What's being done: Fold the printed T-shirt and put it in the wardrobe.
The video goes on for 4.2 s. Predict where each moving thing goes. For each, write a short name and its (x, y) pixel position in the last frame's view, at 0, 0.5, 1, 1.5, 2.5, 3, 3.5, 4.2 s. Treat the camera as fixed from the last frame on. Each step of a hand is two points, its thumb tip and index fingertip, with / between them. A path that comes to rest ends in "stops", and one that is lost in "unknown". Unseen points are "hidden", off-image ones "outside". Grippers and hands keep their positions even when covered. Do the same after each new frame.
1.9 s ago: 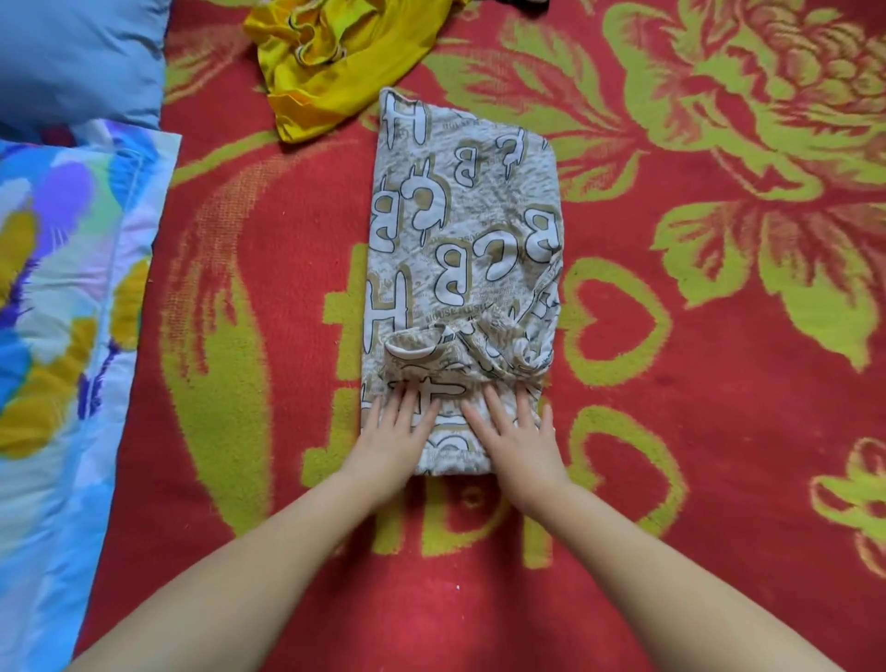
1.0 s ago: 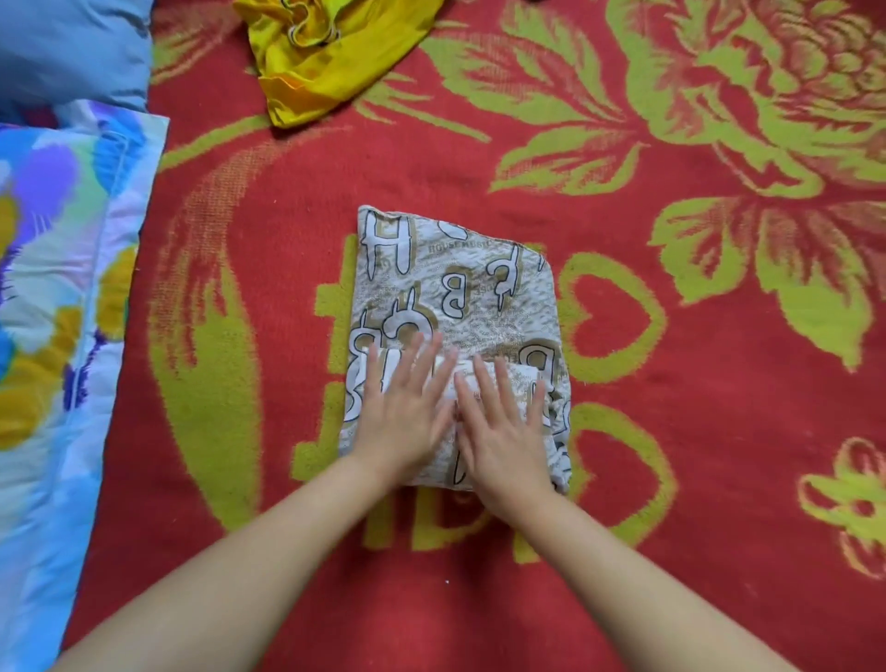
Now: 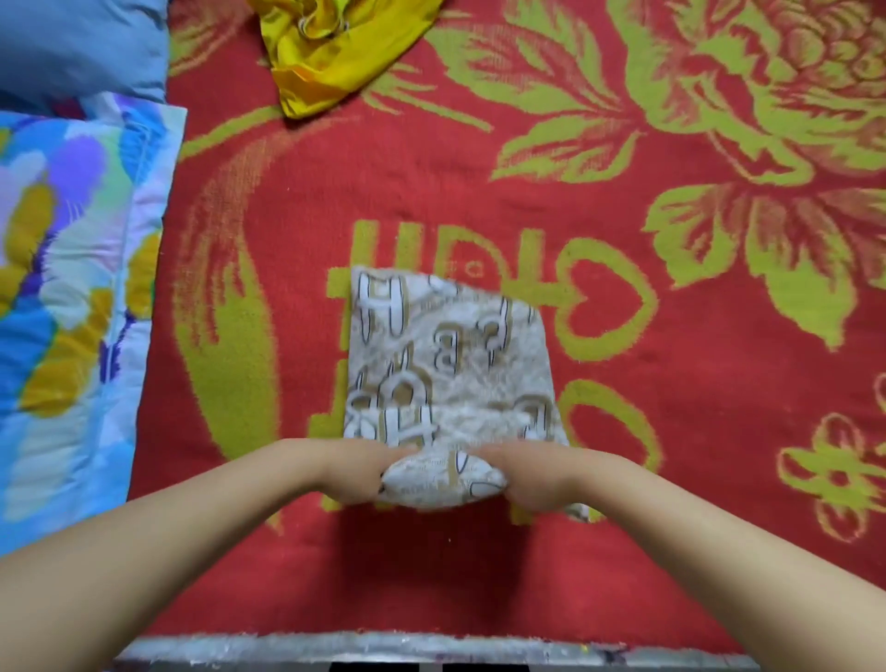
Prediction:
beige letter-print T-shirt: (450, 395) (464, 383) (463, 382) (459, 369) hidden hidden hidden outside
left hand: (366, 476)/(430, 452) (445, 322)/(443, 278) (427, 370)/(413, 314) (396, 397)/(447, 349) unknown
right hand: (518, 476)/(464, 451) (474, 327)/(475, 285) (514, 376)/(520, 333) (506, 408)/(468, 354) unknown

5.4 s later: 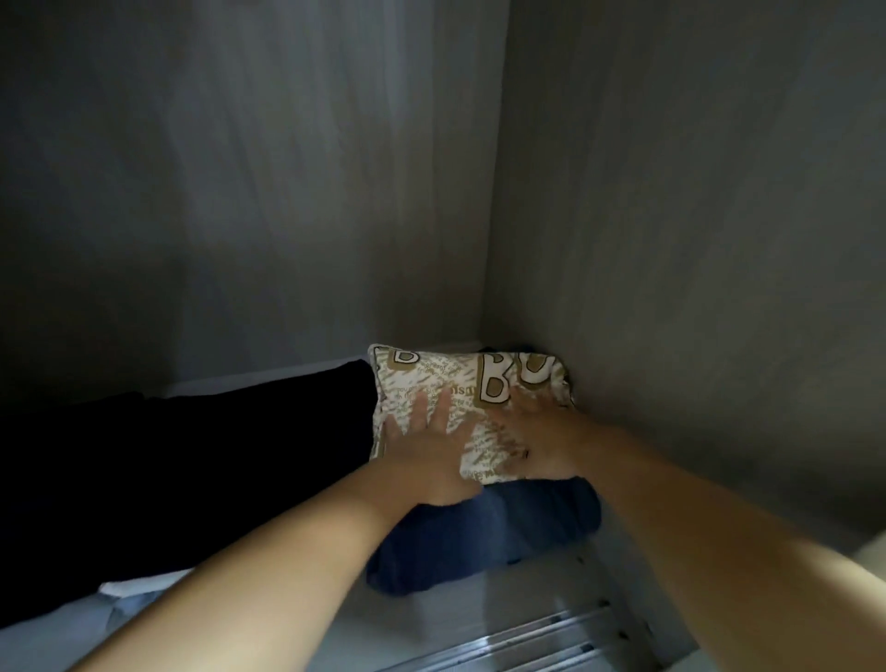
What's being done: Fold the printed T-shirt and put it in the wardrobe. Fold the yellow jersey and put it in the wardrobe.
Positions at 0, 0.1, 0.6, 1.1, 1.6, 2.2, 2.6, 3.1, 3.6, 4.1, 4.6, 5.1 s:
beige letter-print T-shirt: (473, 412) (477, 414) (470, 320) (470, 320) hidden hidden hidden hidden hidden hidden hidden hidden
left hand: (471, 482)/(474, 407) (465, 436)/(466, 386) (441, 331)/(441, 346) unknown
right hand: (498, 467)/(487, 400) (505, 412)/(506, 392) (549, 302)/(550, 328) unknown

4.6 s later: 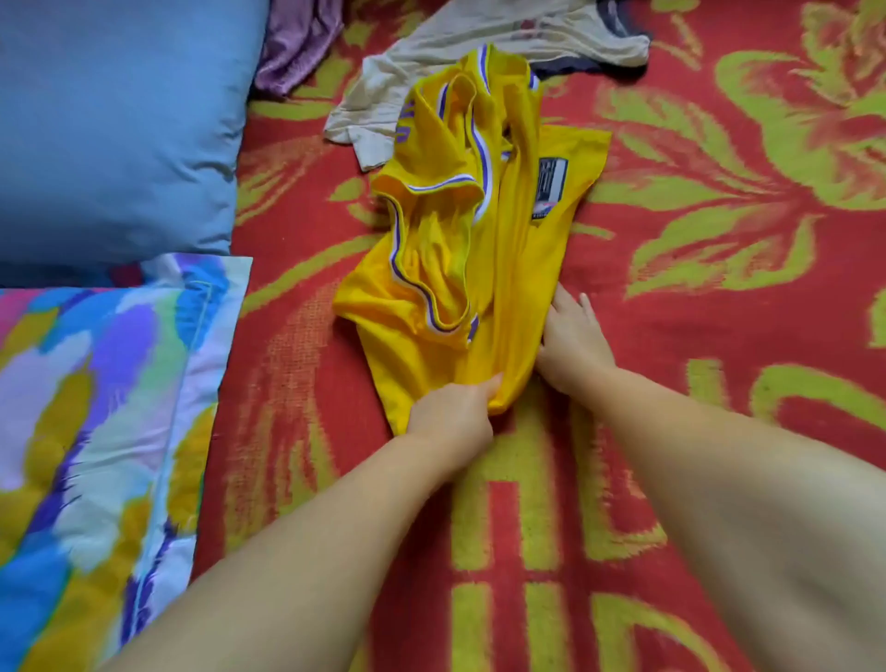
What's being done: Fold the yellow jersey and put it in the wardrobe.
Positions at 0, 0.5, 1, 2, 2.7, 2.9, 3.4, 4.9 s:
yellow Lakers jersey: (464, 242) (541, 528) (532, 578) hidden hidden hidden hidden hidden
left hand: (468, 408)/(506, 365) (544, 544)/(514, 558) (305, 545)/(328, 550) unknown
right hand: (512, 327)/(520, 282) (603, 413)/(593, 352) (657, 343)/(628, 336) unknown

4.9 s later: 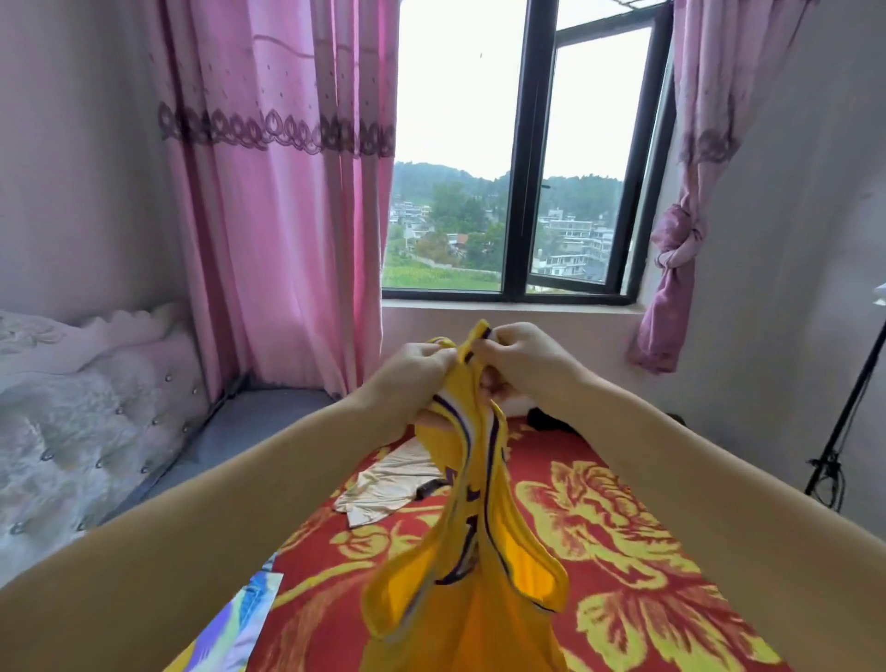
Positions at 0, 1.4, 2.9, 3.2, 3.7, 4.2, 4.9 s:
yellow Lakers jersey: (467, 533) (460, 499) outside outside outside outside outside
left hand: (450, 354)/(466, 370) (432, 381)/(422, 377) outside outside outside outside outside
right hand: (472, 337)/(483, 366) (505, 392)/(501, 403) outside outside outside outside outside

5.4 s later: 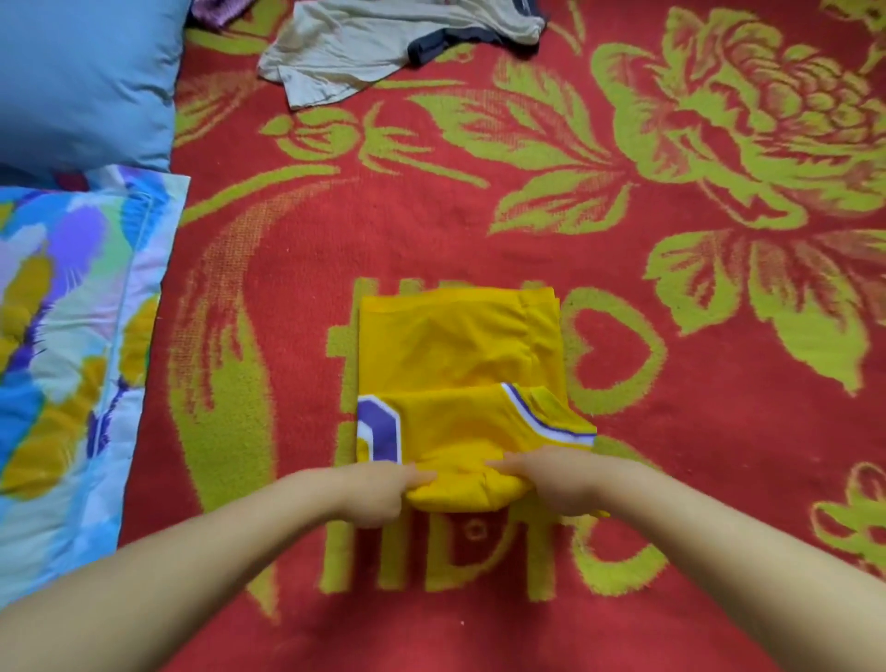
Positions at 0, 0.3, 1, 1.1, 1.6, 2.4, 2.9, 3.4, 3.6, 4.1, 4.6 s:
yellow Lakers jersey: (467, 399) (470, 391) (476, 375) (476, 374) (471, 375) (466, 382) (469, 384) (459, 417) (341, 539) hidden hidden
left hand: (386, 493)/(435, 473) (374, 354)/(392, 361) (397, 360)/(367, 340) (393, 356)/(379, 365) (378, 320)/(355, 326) (377, 387)/(359, 406) (429, 434)/(455, 384) (363, 434)/(424, 356) (261, 556)/(301, 441) unknown
right hand: (544, 478)/(482, 458) (546, 344)/(528, 328) (557, 350)/(584, 327) (558, 345)/(580, 352) (558, 307)/(577, 315) (567, 370)/(579, 378) (503, 422)/(484, 369) (529, 397)/(458, 343) (459, 458)/(343, 420) unknown

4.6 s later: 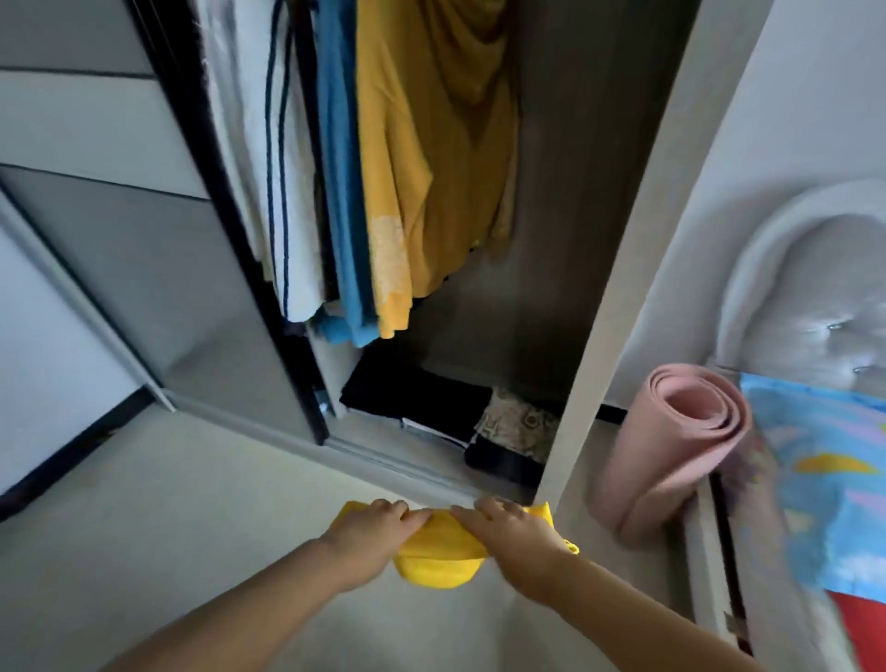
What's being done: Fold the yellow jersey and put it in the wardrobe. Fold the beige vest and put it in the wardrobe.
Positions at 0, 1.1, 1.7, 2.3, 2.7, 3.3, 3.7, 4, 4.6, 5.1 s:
yellow Lakers jersey: (443, 540) (438, 431) (444, 399) (438, 397) (420, 353) hidden hidden hidden hidden hidden
left hand: (372, 535)/(428, 497) (411, 423)/(437, 415) (418, 403)/(437, 391) (438, 416)/(454, 393) (462, 372)/(485, 347) (536, 369)/(575, 362) (866, 664)/outside outside unknown
right hand: (508, 541)/(453, 494) (465, 439)/(447, 414) (459, 420)/(451, 398) (461, 423)/(465, 406) (491, 383)/(500, 372) (595, 442)/(608, 446) outside unknown

